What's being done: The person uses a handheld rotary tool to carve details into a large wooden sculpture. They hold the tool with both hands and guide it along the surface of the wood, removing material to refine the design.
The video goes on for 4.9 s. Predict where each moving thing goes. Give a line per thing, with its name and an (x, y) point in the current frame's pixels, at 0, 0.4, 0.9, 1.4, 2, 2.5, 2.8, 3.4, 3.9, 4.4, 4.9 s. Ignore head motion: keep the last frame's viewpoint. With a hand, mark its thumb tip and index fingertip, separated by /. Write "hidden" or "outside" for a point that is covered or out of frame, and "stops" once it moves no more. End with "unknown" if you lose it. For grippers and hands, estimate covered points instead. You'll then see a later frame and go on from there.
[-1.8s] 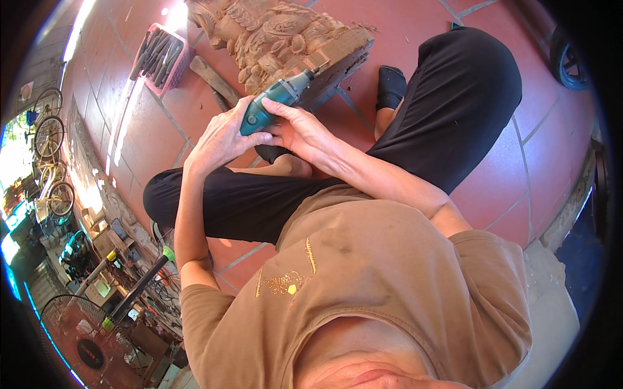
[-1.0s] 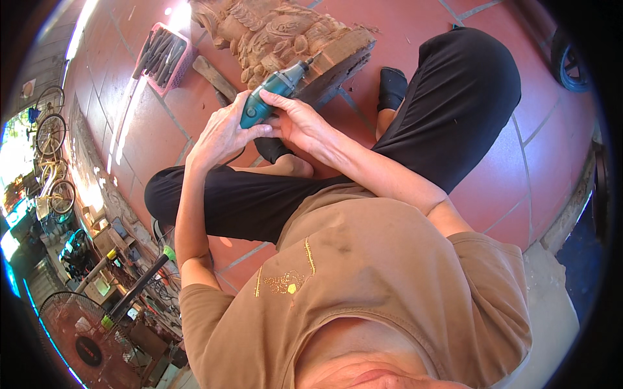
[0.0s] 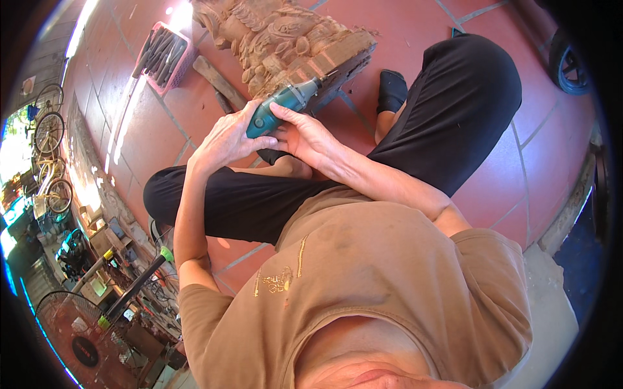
teal rotary tool: (282, 106) (283, 103) (290, 100) (293, 98) (294, 98) (294, 97) (293, 98) (291, 96) (290, 94) stops
left hand: (273, 142)/(262, 102) (276, 140)/(264, 99) (281, 138)/(271, 97) (284, 136)/(273, 94) (285, 135)/(272, 94) (285, 134)/(271, 94) (285, 134)/(271, 94) (285, 132)/(272, 92) (285, 131)/(270, 92) (283, 130)/(270, 90) (282, 127)/(268, 89)
right hand: (274, 105)/(264, 108) (276, 101)/(267, 106) (282, 98)/(273, 103) (285, 95)/(276, 100) (286, 94)/(277, 99) (286, 94)/(277, 98) (285, 93)/(276, 98) (283, 94)/(275, 97) (281, 92)/(272, 95) (281, 90)/(272, 93) (279, 87)/(272, 93)

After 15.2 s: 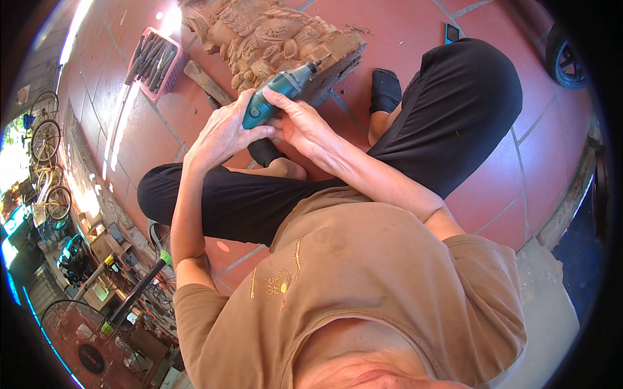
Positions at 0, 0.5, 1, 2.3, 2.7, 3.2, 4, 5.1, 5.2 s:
teal rotary tool: (277, 94) (281, 98) (279, 96) (274, 92) (272, 88) (284, 91) (282, 104) (288, 102) (288, 102)
left hand: (273, 130)/(257, 94) (276, 134)/(260, 97) (274, 132)/(258, 96) (270, 129)/(256, 92) (269, 129)/(247, 95) (273, 133)/(261, 90) (272, 144)/(264, 90) (274, 142)/(271, 88) (274, 142)/(271, 87)
right hand: (268, 90)/(259, 97) (271, 96)/(263, 99) (269, 92)/(263, 97) (264, 87)/(258, 95) (261, 85)/(255, 86) (271, 84)/(263, 92) (276, 97)/(267, 105) (285, 93)/(271, 103) (285, 92)/(271, 102)

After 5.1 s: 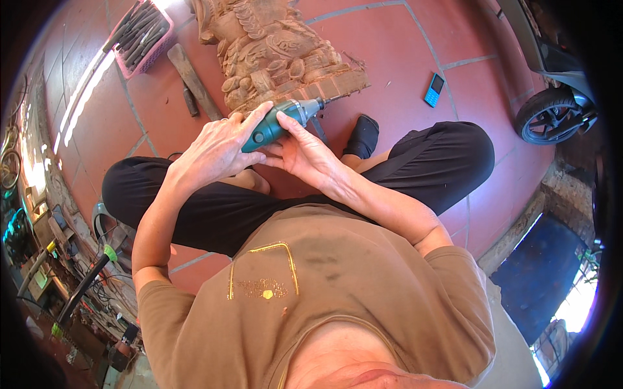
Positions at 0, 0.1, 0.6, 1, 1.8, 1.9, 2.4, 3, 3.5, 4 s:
right hand: (282, 112)/(261, 116) (282, 112)/(262, 116) (282, 111)/(262, 115) (280, 109)/(261, 113) (280, 105)/(260, 111) (280, 104)/(259, 111) (280, 101)/(259, 107) (279, 99)/(260, 105) (280, 103)/(261, 110) (282, 107)/(263, 112)

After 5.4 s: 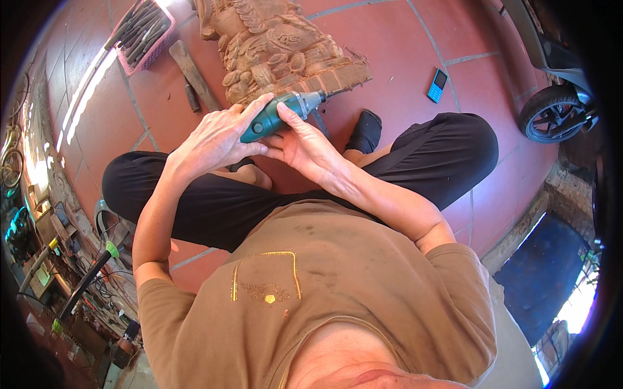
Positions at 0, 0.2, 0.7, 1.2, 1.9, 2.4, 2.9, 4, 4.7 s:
right hand: (282, 103)/(261, 110) (281, 102)/(261, 110) (279, 99)/(259, 107) (278, 97)/(257, 105) (278, 101)/(260, 108) (276, 97)/(256, 105) (275, 92)/(256, 100) (276, 92)/(258, 99) (280, 99)/(261, 107)

